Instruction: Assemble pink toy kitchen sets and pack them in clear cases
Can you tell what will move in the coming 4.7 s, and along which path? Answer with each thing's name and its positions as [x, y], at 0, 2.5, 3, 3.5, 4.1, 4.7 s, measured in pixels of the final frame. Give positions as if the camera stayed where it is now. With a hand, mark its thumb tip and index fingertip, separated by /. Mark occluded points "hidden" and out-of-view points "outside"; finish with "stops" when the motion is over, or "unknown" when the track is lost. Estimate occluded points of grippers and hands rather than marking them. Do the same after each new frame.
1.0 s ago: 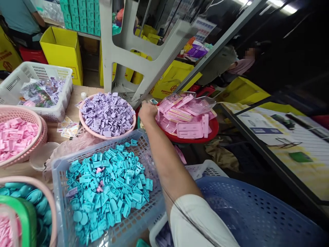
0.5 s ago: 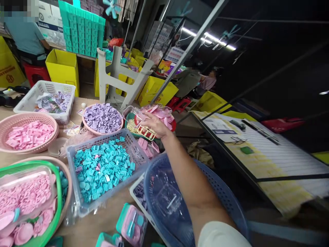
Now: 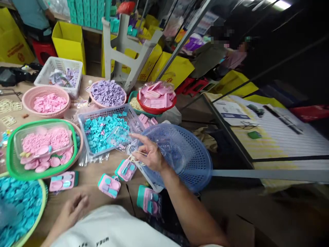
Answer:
cream plastic utensil frame: [136, 157] [108, 161] stops
clear case with pink tray: hidden hidden hidden [147, 93] [132, 113] [115, 129]
right hand: [132, 153]/[130, 134] [145, 101]/[151, 94] [142, 100]/[153, 98] [150, 90]/[151, 92] [138, 103]/[136, 104] [118, 121]/[116, 122]

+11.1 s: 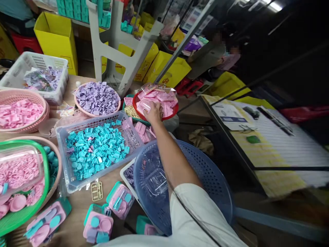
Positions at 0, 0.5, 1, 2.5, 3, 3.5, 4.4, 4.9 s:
clear plastic cover: hidden hidden hidden [39, 99] [44, 93] [11, 49] [16, 60] [26, 87]
clear bag of green pieces: [37, 80] [37, 80] hidden hidden hidden [29, 86] [55, 101] [73, 113]
right hand: [146, 110]/[150, 102] [138, 115]/[137, 113] [110, 114]/[113, 112] [41, 119]/[49, 118] [42, 120]/[49, 119] [45, 115]/[47, 113] [47, 73]/[43, 76] [73, 111]/[74, 108]

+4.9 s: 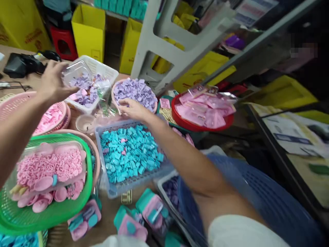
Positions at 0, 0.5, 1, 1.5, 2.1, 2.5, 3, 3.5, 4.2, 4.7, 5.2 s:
clear plastic cover: [76, 75] [96, 163] outside outside outside outside outside outside outside outside outside
pink and teal toy kitchen set: [85, 219] [85, 219] [85, 219] [85, 219] [85, 219] [85, 219] [88, 220] outside outside outside outside
right hand: [117, 106]/[116, 103] outside outside outside outside outside outside outside outside outside outside

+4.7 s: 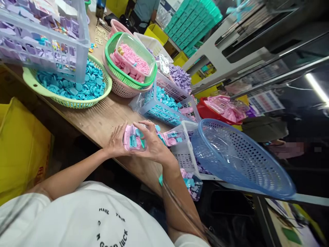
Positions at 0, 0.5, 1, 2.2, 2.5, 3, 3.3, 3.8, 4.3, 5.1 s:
clear plastic cover: [138, 139] [133, 136] [132, 135] [128, 134] [127, 132] [133, 137] [133, 116] [120, 99] [122, 89] [122, 89]
pink and teal toy kitchen set: [134, 139] [134, 140] [133, 141] [131, 139] [130, 138] [131, 140] [128, 121] [118, 105] [120, 95] [120, 95]
left hand: [136, 153]/[127, 122] [136, 155]/[128, 124] [136, 156]/[128, 124] [139, 157]/[131, 126] [138, 155]/[131, 127] [135, 157]/[128, 127] [121, 137]/[113, 119] [118, 130]/[112, 116] [112, 128]/[108, 115] unknown
right hand: [131, 152]/[133, 124] [133, 151]/[131, 125] [132, 152]/[130, 127] [131, 152]/[124, 126] [130, 151]/[121, 126] [129, 152]/[134, 126] [123, 124]/[143, 112] [115, 121]/[120, 110] [111, 118]/[115, 108] unknown

